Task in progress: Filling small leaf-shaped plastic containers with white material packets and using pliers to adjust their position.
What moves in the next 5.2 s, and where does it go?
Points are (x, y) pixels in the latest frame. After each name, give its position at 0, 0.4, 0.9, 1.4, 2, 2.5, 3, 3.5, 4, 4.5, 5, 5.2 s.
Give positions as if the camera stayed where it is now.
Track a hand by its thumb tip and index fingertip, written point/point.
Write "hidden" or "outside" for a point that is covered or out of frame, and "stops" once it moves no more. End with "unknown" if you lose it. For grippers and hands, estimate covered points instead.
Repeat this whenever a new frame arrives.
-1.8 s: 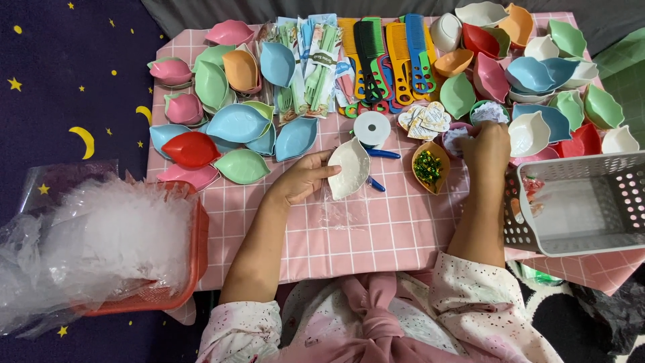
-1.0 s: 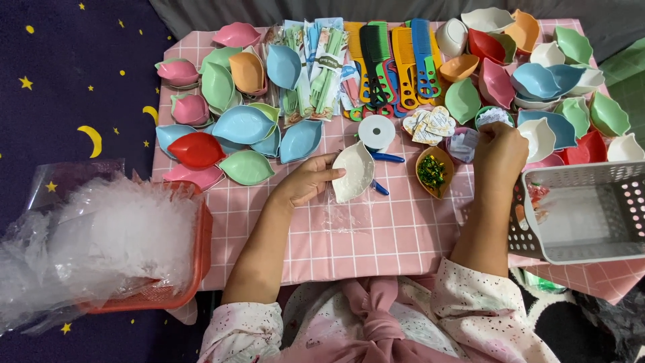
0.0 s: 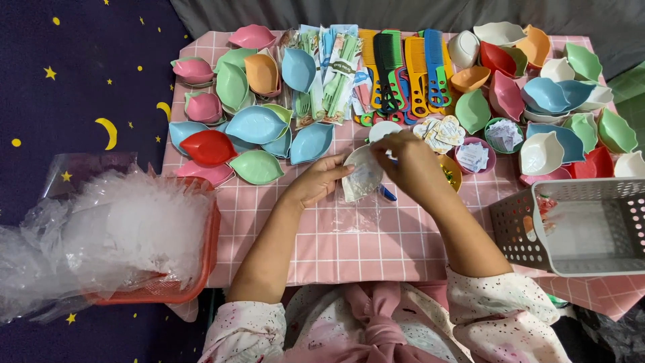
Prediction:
white leaf-shaped dish in clear plastic bag: (362, 174) (357, 176) (354, 198) (350, 191) (359, 179) (356, 176) (352, 182) (348, 206) (354, 196) (361, 198) stops
small white paper label: (361, 175) (353, 182) (352, 202) (347, 196) (359, 184) (356, 183) (350, 188) (343, 210) (350, 200) stops
left hand: (354, 168)/(362, 157) (348, 156)/(357, 154) (346, 146)/(361, 137) (353, 161)/(360, 155) (341, 142)/(352, 138) (331, 140)/(346, 136) (337, 141)/(349, 141) (357, 171)/(362, 175) (356, 167)/(360, 158) (366, 173)/(365, 161) stops
right hand: (377, 155)/(373, 151) (374, 152)/(368, 145) (362, 177)/(362, 173) (369, 168)/(367, 138) (373, 153)/(371, 153) (373, 148)/(373, 151) (376, 152)/(371, 150) (366, 169)/(368, 156) (374, 158)/(366, 150) (376, 163)/(370, 156) (382, 159)/(376, 156) (380, 159)/(376, 155)

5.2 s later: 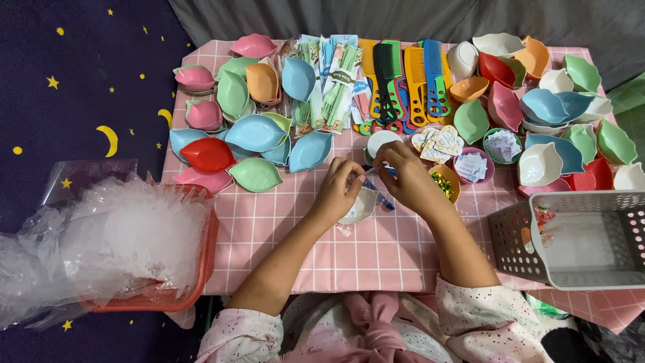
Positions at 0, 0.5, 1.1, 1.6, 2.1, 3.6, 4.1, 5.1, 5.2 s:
white leaf-shaped dish in clear plastic bag: (360, 206) (358, 198) (355, 206) (355, 209) (359, 209) (367, 191) (353, 189) (351, 183) (355, 179)
left hand: (362, 178)/(362, 173) (357, 170)/(359, 165) (359, 170)/(360, 162) (358, 173)/(357, 167) (366, 180)/(365, 174) (358, 175)/(359, 167) (341, 162)/(340, 161) (339, 152)/(340, 150) (345, 152)/(345, 146)
right hand: (378, 169)/(374, 165) (365, 171)/(367, 152) (368, 169)/(366, 164) (373, 171)/(370, 167) (377, 169)/(372, 168) (358, 172)/(354, 167) (348, 162)/(348, 160) (347, 155)/(338, 148) (351, 150)/(343, 144)

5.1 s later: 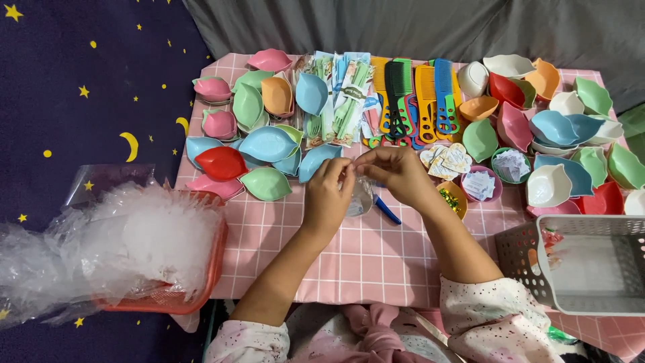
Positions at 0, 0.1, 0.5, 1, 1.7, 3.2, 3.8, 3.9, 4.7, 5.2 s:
white leaf-shaped dish in clear plastic bag: (360, 197) (364, 193) (368, 177) (365, 166) (371, 164) (384, 167) (373, 175) (374, 180) (369, 174) (366, 168)
small white paper label: hidden hidden hidden hidden hidden hidden hidden (375, 191) (365, 186) (367, 177)
left hand: (349, 166)/(350, 164) (355, 166)/(356, 161) (368, 153)/(370, 148) (355, 128)/(358, 129) (375, 135)/(374, 126) (379, 135)/(380, 140) (377, 141)/(378, 137) (380, 151)/(386, 141) (378, 140)/(385, 136) (373, 122)/(381, 124)
right hand: (357, 169)/(349, 163) (361, 165)/(354, 158) (371, 149)/(368, 139) (364, 130)/(363, 130) (378, 133)/(372, 124) (382, 139)/(380, 124) (384, 148)/(382, 143) (383, 154)/(382, 150) (383, 137)/(378, 130) (376, 137)/(384, 134)

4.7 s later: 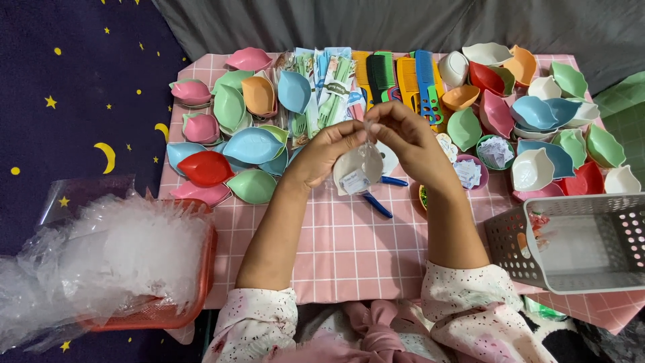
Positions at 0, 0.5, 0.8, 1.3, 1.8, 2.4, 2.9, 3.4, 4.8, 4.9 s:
white leaf-shaped dish in clear plastic bag: (358, 168) (354, 163) (352, 164) (356, 174) (361, 185) (367, 173) (376, 183) (353, 148) (329, 192) (334, 189)
small white paper label: (354, 182) (355, 172) (355, 173) (347, 184) (352, 193) (356, 183) (378, 194) (364, 160) hidden hidden
left hand: (364, 134)/(371, 130) (358, 116)/(366, 118) (356, 113)/(368, 108) (371, 132)/(384, 138) (381, 150)/(393, 141) (374, 149)/(372, 145) (372, 146)/(381, 140) (336, 109)/(345, 107) (358, 159)/(358, 161) (361, 159)/(361, 160)
right hand: (369, 131)/(363, 124) (363, 131)/(370, 128) (363, 129)/(360, 125) (373, 136)/(364, 129) (386, 137)/(383, 137) (384, 134)/(380, 135) (378, 135)/(375, 132) (339, 180)/(354, 106) (367, 220)/(377, 177) (369, 222)/(380, 181)

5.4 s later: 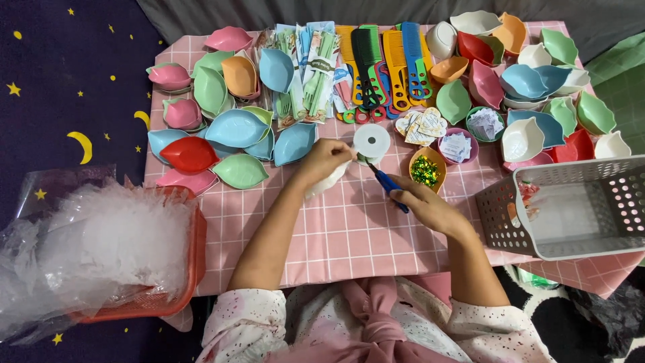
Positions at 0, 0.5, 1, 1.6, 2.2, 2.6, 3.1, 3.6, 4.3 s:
white leaf-shaped dish in clear plastic bag: (329, 177) (322, 179) (318, 180) stops
blue-handled pliers: (384, 182) (364, 176) (367, 170) (368, 166) (363, 159) stops
green twist tie: (360, 157) (345, 149) (341, 147) stops
left hand: (352, 153)/(355, 156) (343, 151)/(344, 154) (337, 150)/(337, 153) stops
right hand: (393, 197)/(382, 185) (372, 179)/(366, 192) (373, 172)/(368, 182) (376, 167)/(374, 178) (368, 170)/(371, 176) (368, 176)/(367, 175) (369, 173)/(365, 174) stops

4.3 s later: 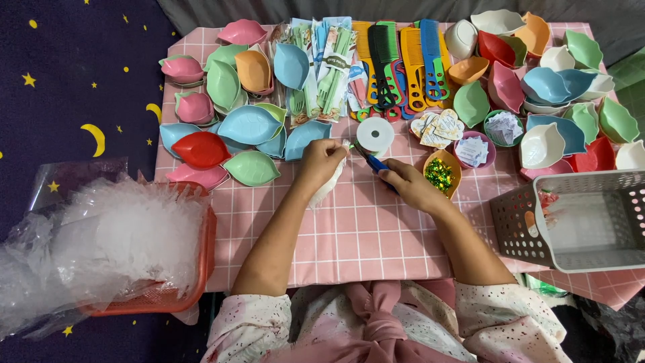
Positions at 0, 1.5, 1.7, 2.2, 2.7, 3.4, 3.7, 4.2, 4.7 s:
white leaf-shaped dish in clear plastic bag: (326, 183) (327, 183) (327, 183) (330, 186) (325, 182) (336, 184) (336, 181) (352, 173) (358, 175)
green twist tie: (352, 146) (350, 143) (350, 144) (352, 147) (348, 143) (367, 156) (363, 153) (354, 153) (359, 148)
left hand: (347, 152)/(349, 154) (347, 151)/(351, 153) (347, 151)/(351, 153) (347, 153)/(351, 155) (342, 145)/(347, 146) (362, 155)/(368, 156) (364, 153)/(367, 154) (352, 141)/(355, 143) (358, 149)/(359, 145)
right hand: (379, 171)/(379, 180) (385, 172)/(378, 177) (380, 174)/(375, 180) (371, 180)/(378, 167) (366, 184)/(381, 159) (374, 160)/(371, 153) (364, 158)/(362, 154) (359, 154)/(357, 152) (361, 151)/(360, 149)

